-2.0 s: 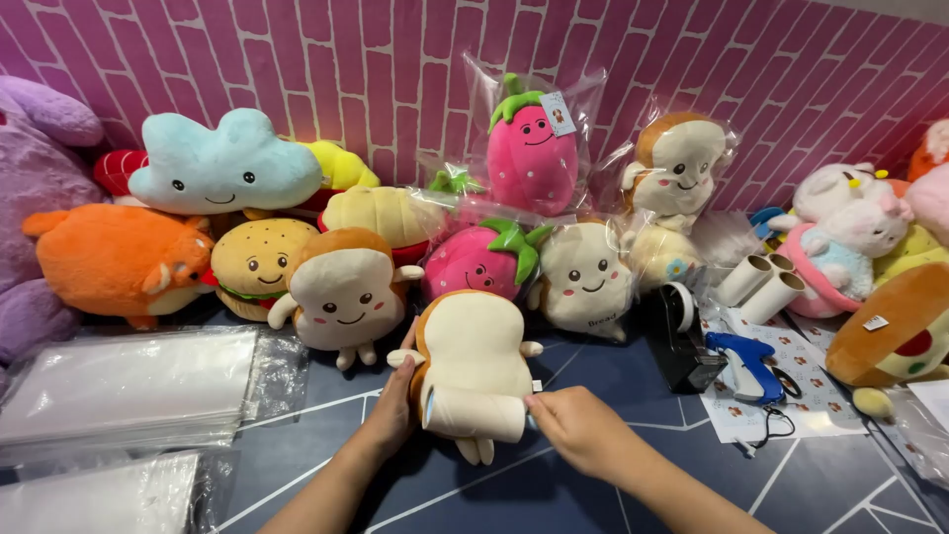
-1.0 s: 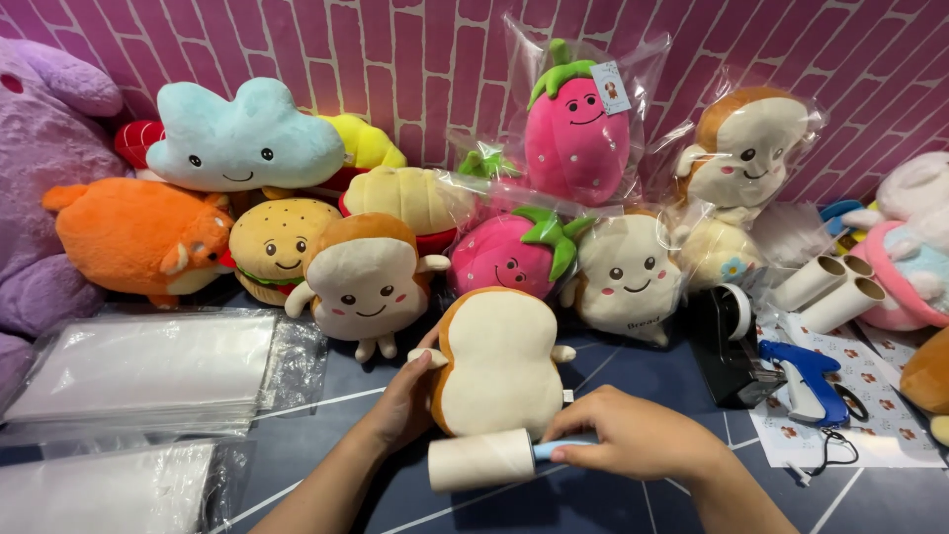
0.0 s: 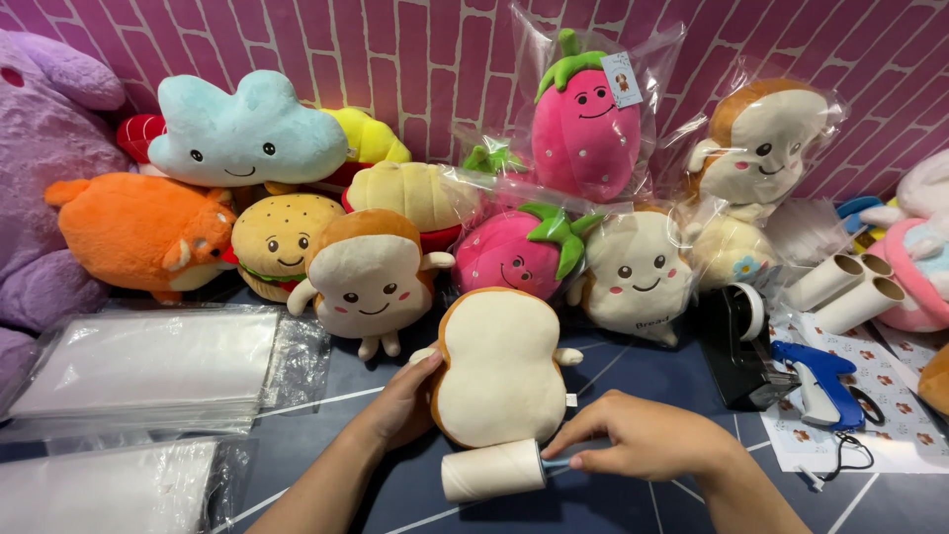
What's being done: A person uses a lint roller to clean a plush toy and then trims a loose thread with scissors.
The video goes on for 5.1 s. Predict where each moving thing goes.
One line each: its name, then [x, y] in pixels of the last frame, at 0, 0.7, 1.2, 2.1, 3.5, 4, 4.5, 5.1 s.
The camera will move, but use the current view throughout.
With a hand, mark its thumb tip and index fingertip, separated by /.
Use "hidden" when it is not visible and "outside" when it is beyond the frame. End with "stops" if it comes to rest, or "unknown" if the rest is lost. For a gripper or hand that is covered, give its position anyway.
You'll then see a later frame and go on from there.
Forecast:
lint roller with blue handle: [495, 470] [527, 342] [509, 391] [508, 412] [504, 330] [504, 329] [496, 345] [507, 366]
left hand: [444, 354]/[471, 339] [426, 336]/[477, 343] [425, 334]/[477, 342] [422, 333]/[476, 337] [423, 333]/[476, 339] [418, 332]/[468, 310] [425, 336]/[452, 309] [420, 330]/[466, 319]
right hand: [572, 465]/[542, 460] [596, 381]/[577, 360] [583, 414]/[562, 396] [586, 425]/[564, 410] [580, 369]/[558, 353] [589, 381]/[567, 354] [577, 397]/[548, 367] [595, 408]/[572, 377]

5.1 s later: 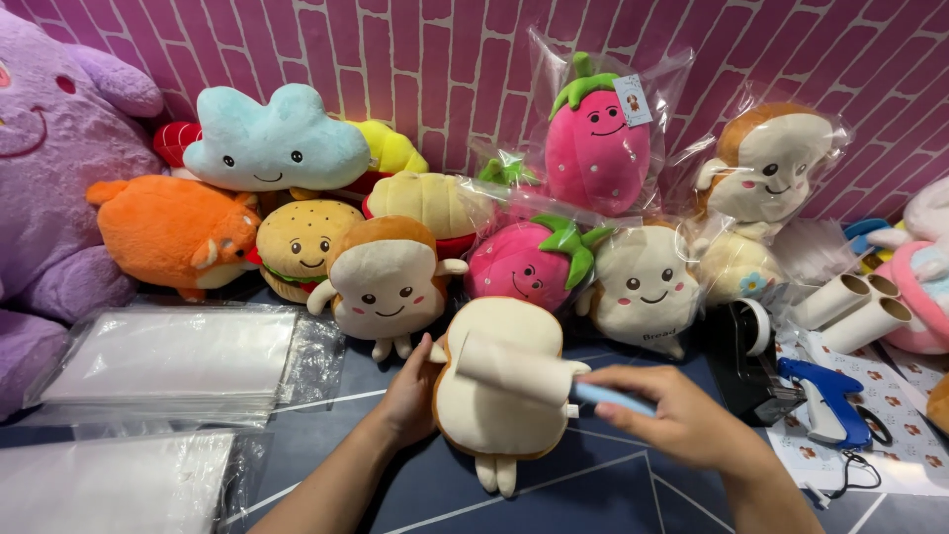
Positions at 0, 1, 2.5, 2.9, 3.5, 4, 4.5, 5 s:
toast-shaped plush toy: [501, 380] [503, 379] [466, 333] [478, 338] [494, 333] [493, 359] stops
lint roller with blue handle: [517, 369] [555, 297] [510, 322] [538, 323] [457, 412] [512, 324] [471, 456] [511, 346]
left hand: [433, 333]/[478, 324] [424, 343]/[463, 325] [480, 396]/[407, 315] [479, 403]/[420, 320] [481, 390]/[457, 327] [421, 333]/[457, 321] [421, 330]/[459, 328] [426, 329]/[452, 318]
right hand: [602, 412]/[580, 382] [628, 365]/[608, 327] [582, 414]/[561, 370] [621, 411]/[599, 366] [550, 463]/[523, 425] [575, 377]/[567, 363] [549, 467]/[560, 465] [567, 372]/[556, 382]

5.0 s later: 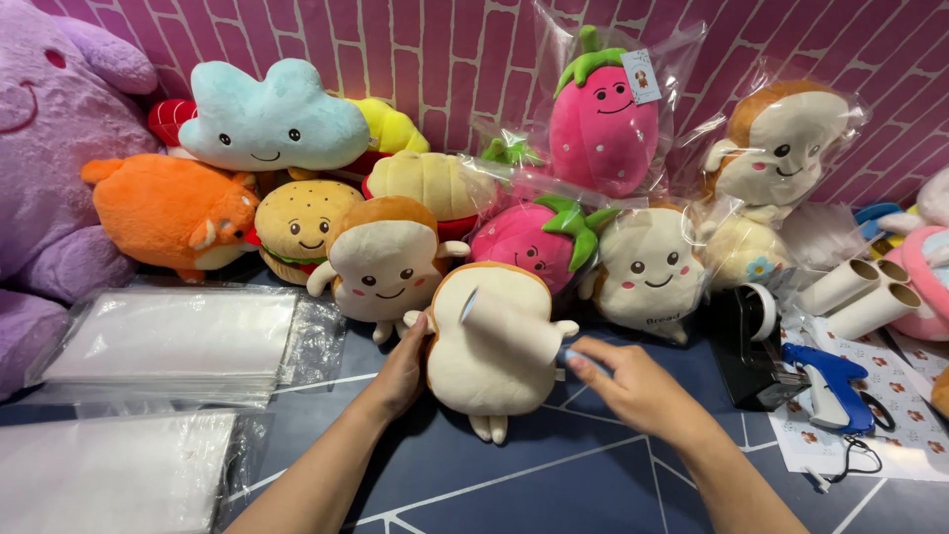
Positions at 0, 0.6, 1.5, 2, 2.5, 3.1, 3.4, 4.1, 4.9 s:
lint roller with blue handle: [515, 328] [554, 288] [531, 304] [493, 401] [562, 274] [494, 328] [542, 273] [456, 410] [517, 317]
right hand: [572, 354]/[560, 364] [612, 324]/[607, 361] [581, 343]/[591, 368] [560, 410]/[575, 423] [606, 326]/[605, 327] [573, 381]/[550, 352] [597, 342]/[588, 311] [545, 442]/[521, 420] [597, 370]/[580, 346]

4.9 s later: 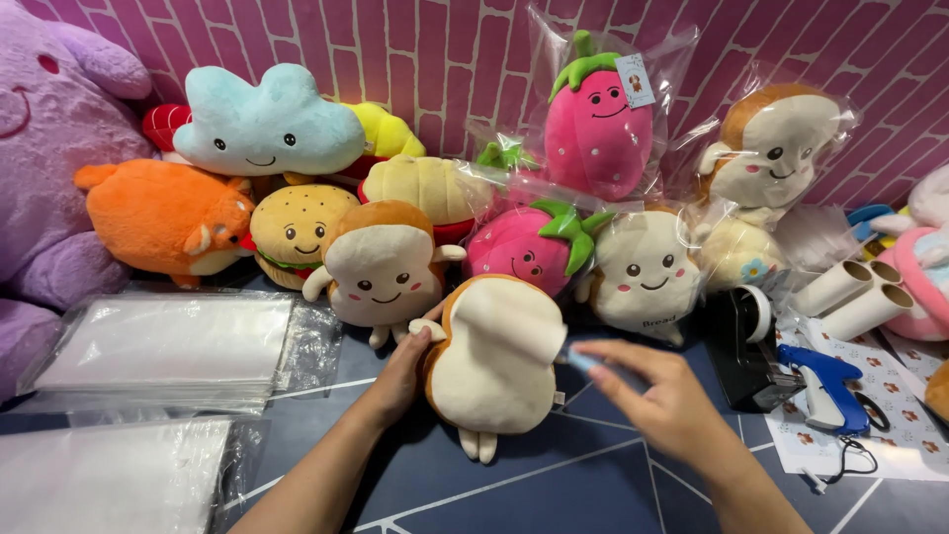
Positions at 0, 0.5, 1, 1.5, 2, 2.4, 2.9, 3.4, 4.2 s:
toast-shaped plush toy: [494, 356] [485, 358] [481, 354] [476, 347] [470, 339] [472, 342] [465, 349] [464, 356] [495, 382]
lint roller with blue handle: [513, 322] [452, 448] [488, 383] [542, 312] [500, 429] [505, 393] [625, 337] [526, 376] [554, 437]
left hand: [429, 326]/[458, 296] [427, 321]/[450, 318] [423, 316]/[447, 307] [416, 313]/[444, 307] [411, 313]/[439, 313] [412, 313]/[437, 315] [396, 317]/[440, 313] [411, 324]/[449, 320] [438, 343]/[431, 366]
right hand: [594, 375]/[576, 350] [537, 467]/[514, 451] [558, 418]/[543, 395] [597, 369]/[591, 347] [577, 435]/[566, 423] [564, 413]/[573, 425] [620, 384]/[608, 407] [560, 409]/[567, 421] [561, 429]/[540, 413]

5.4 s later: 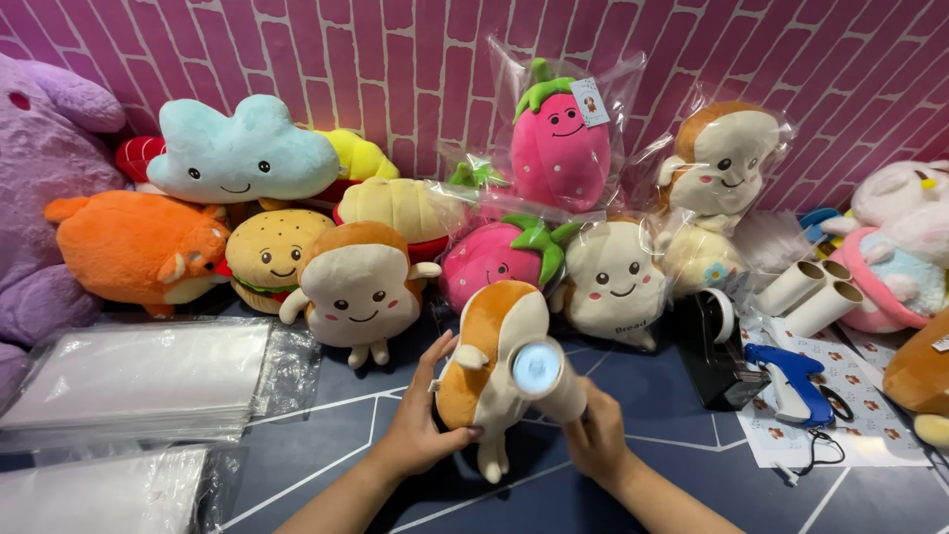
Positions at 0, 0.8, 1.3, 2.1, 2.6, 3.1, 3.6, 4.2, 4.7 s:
toast-shaped plush toy: [489, 363] [482, 353] [479, 352] stops
lint roller with blue handle: [549, 380] [439, 436] [464, 394] [496, 380] [486, 404] stops
left hand: [479, 430]/[448, 334] [374, 332]/[437, 322] [395, 338]/[443, 328] [434, 367]/[441, 331] stops
right hand: [568, 407]/[558, 400] [519, 452]/[498, 433] [532, 430]/[517, 398] [548, 406]/[541, 395] [537, 415]/[559, 419] stops

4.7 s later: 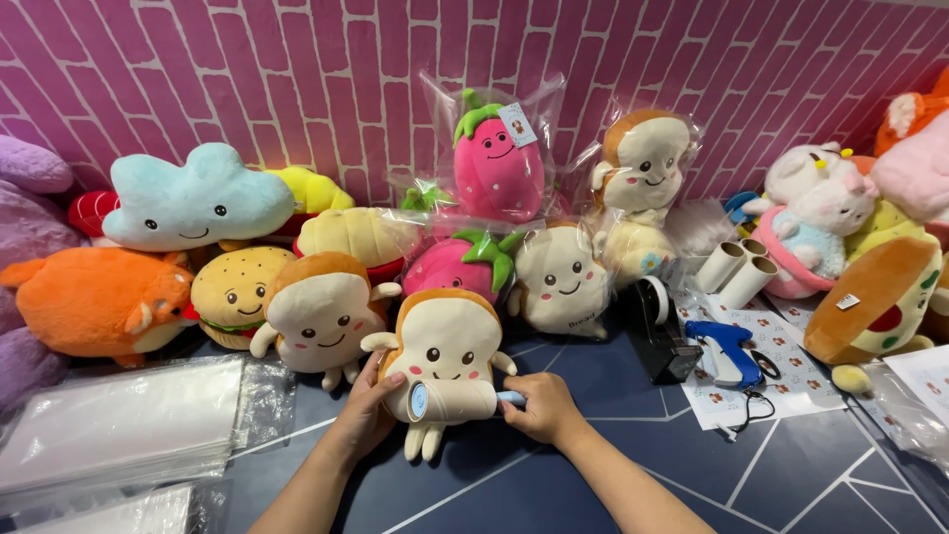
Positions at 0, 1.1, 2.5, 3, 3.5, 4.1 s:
toast-shaped plush toy: [442, 353] [443, 355] [438, 362] [437, 370] stops
lint roller with blue handle: [455, 400] [456, 404] [469, 400] [456, 412] [488, 392] [428, 432]
left hand: [404, 374]/[407, 339] [393, 365]/[407, 346] [370, 353]/[404, 348] [374, 363]/[409, 357] [376, 365]/[395, 332] [359, 365]/[395, 334]
right hand: [499, 405]/[525, 408] [500, 405]/[526, 407] [522, 417]/[517, 406] [504, 424]/[520, 438] [544, 392]/[539, 393] [499, 439]/[483, 424]

